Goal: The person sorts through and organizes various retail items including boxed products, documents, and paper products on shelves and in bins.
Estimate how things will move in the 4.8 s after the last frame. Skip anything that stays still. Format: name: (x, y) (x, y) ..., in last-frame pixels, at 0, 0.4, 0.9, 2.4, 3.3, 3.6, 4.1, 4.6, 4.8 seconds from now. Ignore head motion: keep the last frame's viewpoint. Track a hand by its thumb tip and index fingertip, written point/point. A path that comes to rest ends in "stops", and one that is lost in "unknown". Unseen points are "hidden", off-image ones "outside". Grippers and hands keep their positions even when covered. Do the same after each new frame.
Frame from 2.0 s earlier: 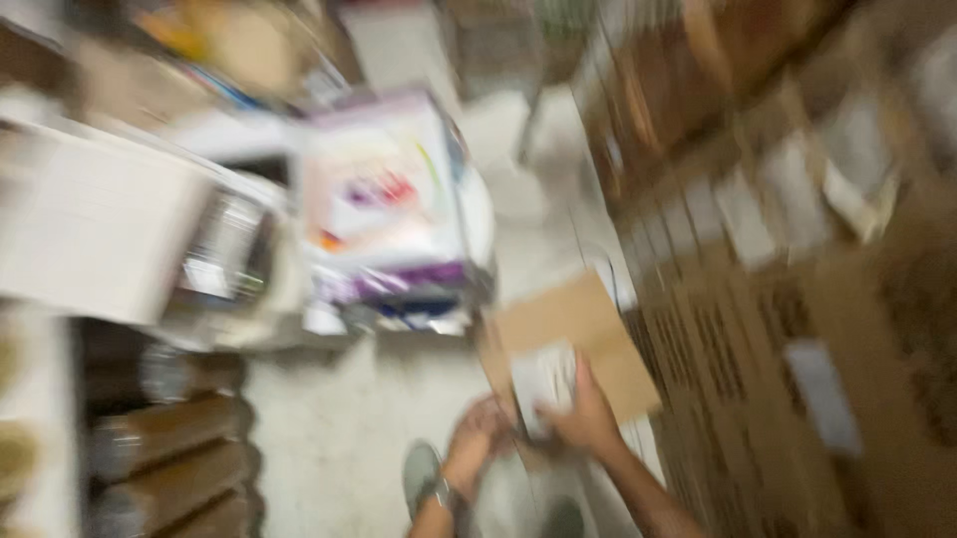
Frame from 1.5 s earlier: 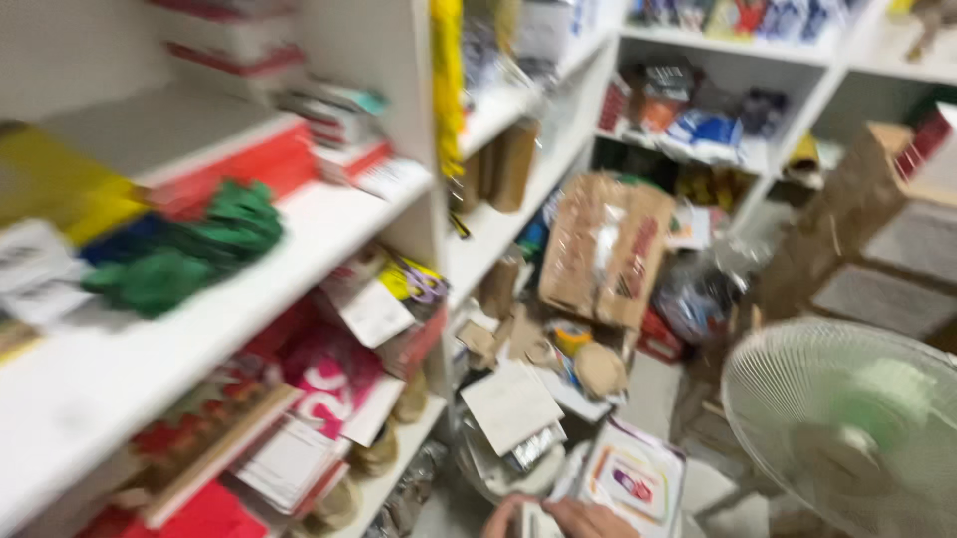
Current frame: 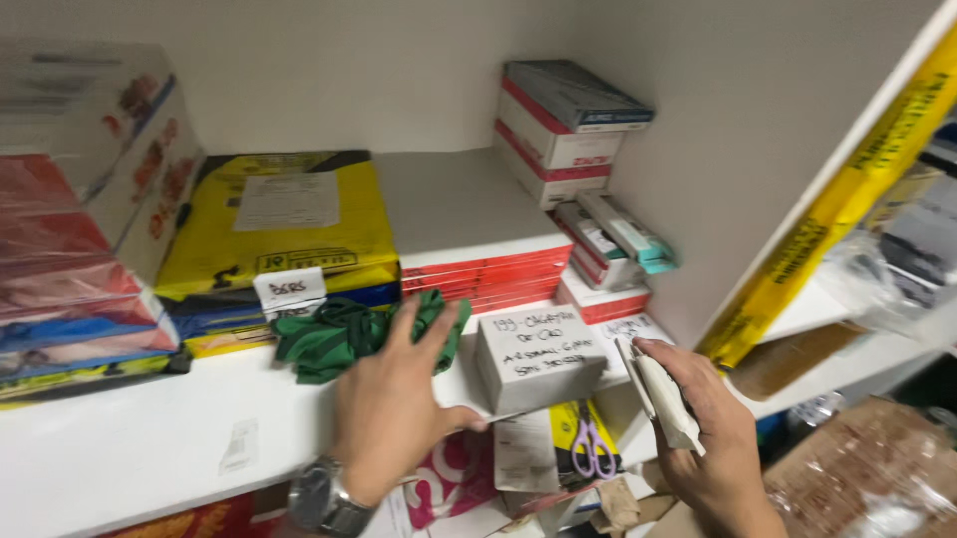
white box with handwritten label: (540, 357) (540, 357) (540, 315) (514, 311) (514, 311) (514, 311) (514, 311) (537, 313) (535, 310)
white packet labeled Buffer Cards: (668, 399) (685, 368) (660, 322) (575, 314) (586, 325) (636, 357) (634, 335) (623, 326) (626, 325)
white paper-wrapped card packet: (639, 381) (628, 349) (606, 310) (645, 363) (631, 357) (607, 354) stops
green cloth bundle: (356, 336) (255, 368) stops
left hand: (494, 434)/(457, 314) (482, 416)/(440, 328) (536, 370)/(503, 302) (556, 336)/(553, 294) (583, 376)/(563, 304) (618, 403)/(635, 374) (556, 393)/(563, 386) (511, 364)/(507, 321) (524, 373)/(507, 319)
right hand: (663, 402)/(646, 356) (646, 378)/(646, 332) (627, 338)/(650, 300) (684, 389)/(710, 362) (630, 392)/(665, 344) (639, 392)/(661, 343) (653, 346)/(661, 342) (646, 329)/(654, 323) (649, 335)/(654, 325)

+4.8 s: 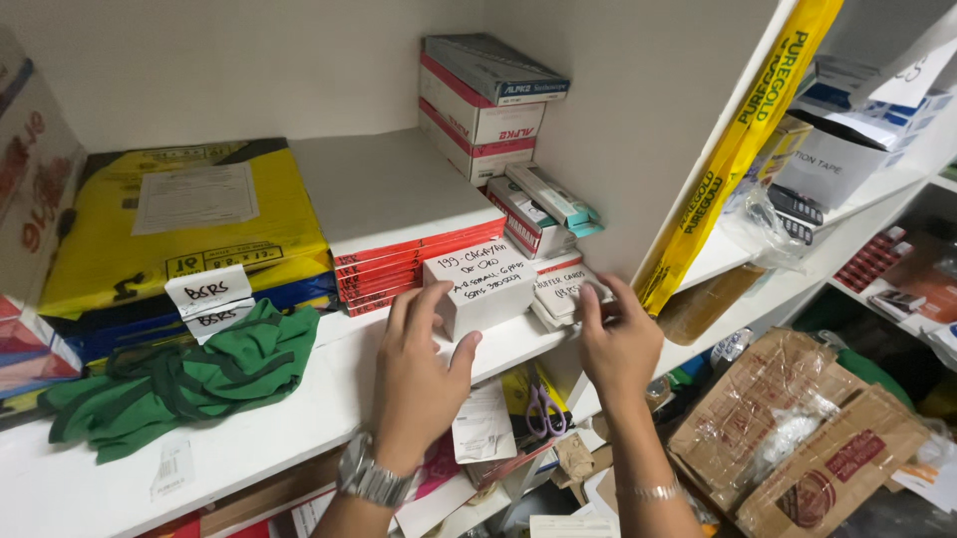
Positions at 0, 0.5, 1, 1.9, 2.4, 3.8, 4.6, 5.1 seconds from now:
white packet labeled Buffer Cards: (567, 290) (582, 308) stops
left hand: (477, 346)/(454, 297) outside outside outside outside outside outside outside
right hand: (588, 297)/(592, 286) outside outside unknown

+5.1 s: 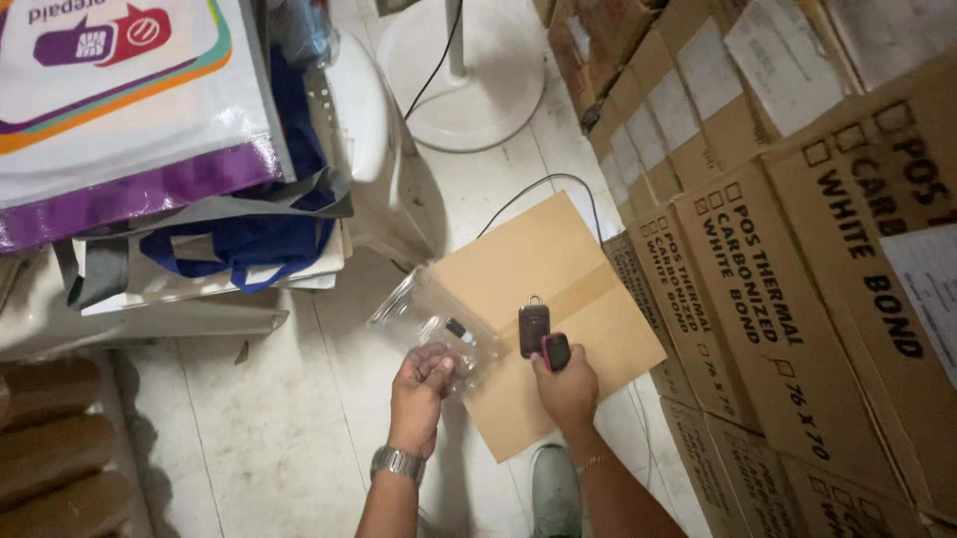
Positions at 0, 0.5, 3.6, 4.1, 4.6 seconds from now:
clear plastic blister package: (435, 329) (467, 284) hidden hidden hidden
left hand: (450, 369)/(445, 358) (474, 315)/(470, 298) unknown
right hand: (535, 364)/(560, 369) (506, 359)/(539, 340) unknown

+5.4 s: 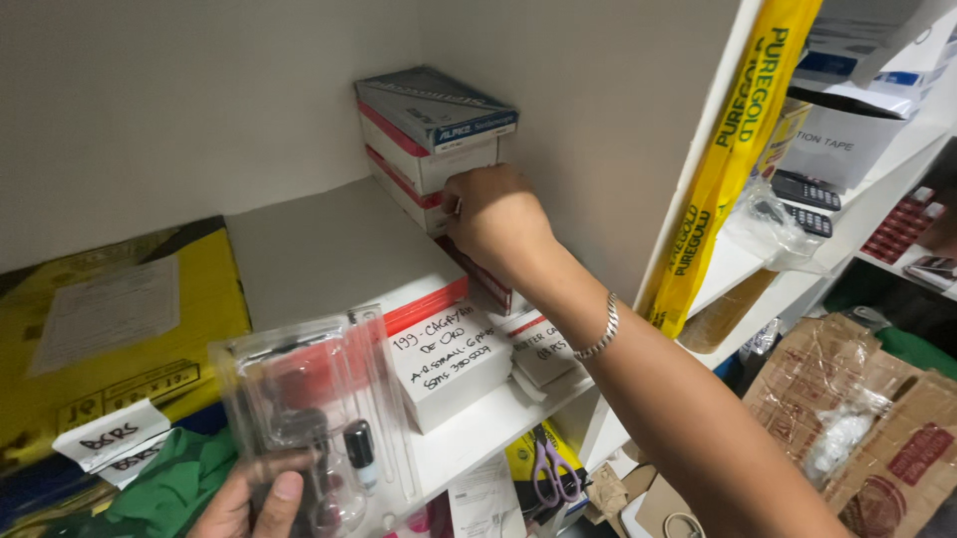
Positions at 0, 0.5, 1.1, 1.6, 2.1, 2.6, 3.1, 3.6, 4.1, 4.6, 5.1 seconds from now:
clear plastic blister package: (317, 426) (322, 429) (388, 361) (345, 351) (287, 350) (291, 363) (331, 370) (366, 379) (281, 360) (297, 372) (304, 375)
black and pink stamp case: (307, 501) (313, 498) (423, 471) (416, 447) (512, 309) (484, 297) (478, 312) stops
flat black ink pad: (299, 444) (300, 441) (388, 390) (355, 386) (300, 395) (303, 399) (343, 403) (381, 405) (561, 323) (485, 258) (465, 247)
left hand: (295, 484)/(312, 467) (297, 485)/(313, 473) (348, 417)/(375, 380) (321, 415)/(333, 388) (259, 420)/(277, 374) (264, 421)/(284, 381) (299, 418)/(341, 373) (317, 433)/(354, 396) (264, 427)/(290, 406) (278, 434)/(301, 418) (282, 431)/(306, 416)
right hand: (468, 226)/(453, 223) (454, 245)/(439, 253) (433, 475)/(411, 420) (436, 457)/(426, 393) (554, 349)/(541, 303) (503, 323)/(505, 300) (436, 457)/(431, 410) (413, 464)/(416, 396) (577, 363)/(594, 303) (492, 272)/(490, 257) (462, 288)/(480, 261)

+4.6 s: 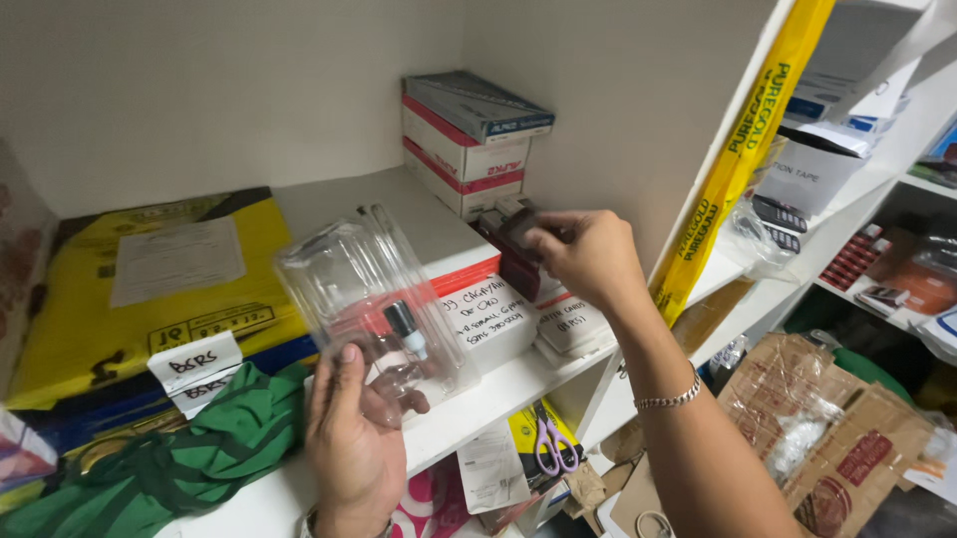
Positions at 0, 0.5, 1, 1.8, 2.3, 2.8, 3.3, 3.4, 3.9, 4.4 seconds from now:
green cloth bundle: (187, 456) (187, 456) (187, 456) (187, 456) (187, 456) (187, 456) (202, 447) (187, 458) (122, 492) (197, 453)
clear plastic blister package: (371, 311) (378, 314) (380, 316) (454, 361) (450, 364) (522, 342) (428, 444) (399, 453) (346, 420) (360, 395)
flat black ink pad: (526, 233) (501, 227) stops
left hand: (354, 361)/(372, 351) (359, 358)/(376, 349) (362, 357)/(381, 357) (432, 418)/(428, 377) (409, 403)/(407, 348) (438, 395)/(427, 319) (281, 496)/(267, 424) (212, 533)/(223, 457) outside/(96, 472) (206, 511)/(164, 453)
right hand: (533, 245)/(529, 234) (497, 262)/(512, 241) (515, 279)/(508, 211) (506, 441)/(576, 307) outside/(455, 422) (597, 398)/(592, 387) (516, 438)/(513, 432) (487, 434)/(479, 436) (467, 380)/(405, 367) (432, 395)/(386, 372)

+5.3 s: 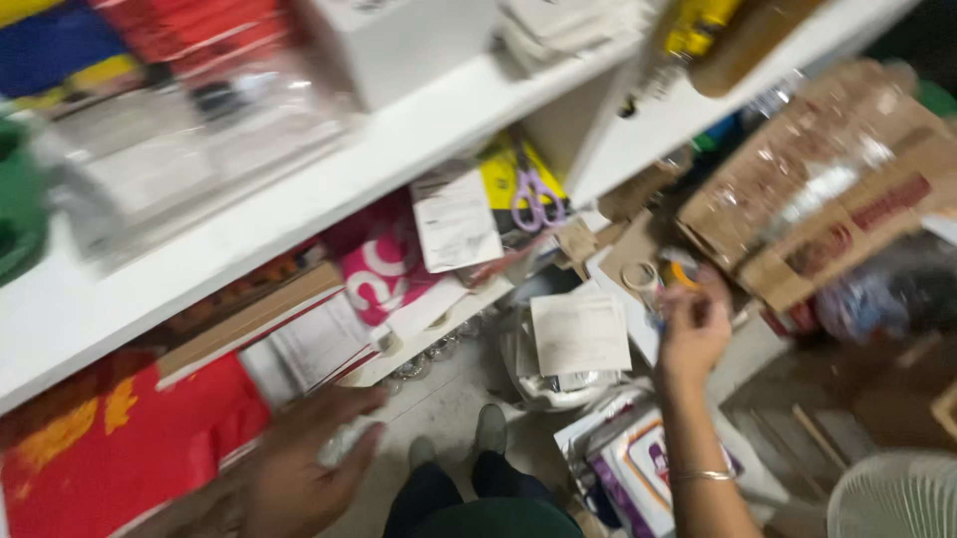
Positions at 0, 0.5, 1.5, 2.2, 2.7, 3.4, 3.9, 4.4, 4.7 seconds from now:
green cloth bundle: (15, 202) (15, 202) (15, 202) (15, 202) (15, 202) (15, 202) outside (590, 474) (499, 454)
white and purple Cherry Prepaid bag: (658, 471) (658, 471) (706, 464) (772, 489) outside outside outside outside outside
left hand: (385, 433)/(390, 405) (405, 510)/(406, 494) (487, 537)/(487, 526) (554, 523)/(554, 499) (608, 502)/(623, 507) outside/(420, 495) outside/(360, 489) outside/(430, 514) outside
right hand: (688, 298)/(697, 287) (567, 479)/(580, 480) (680, 515)/(669, 517) (768, 484)/(754, 469) outside/(637, 513) outside outside outside/(584, 519) outside/(515, 531)

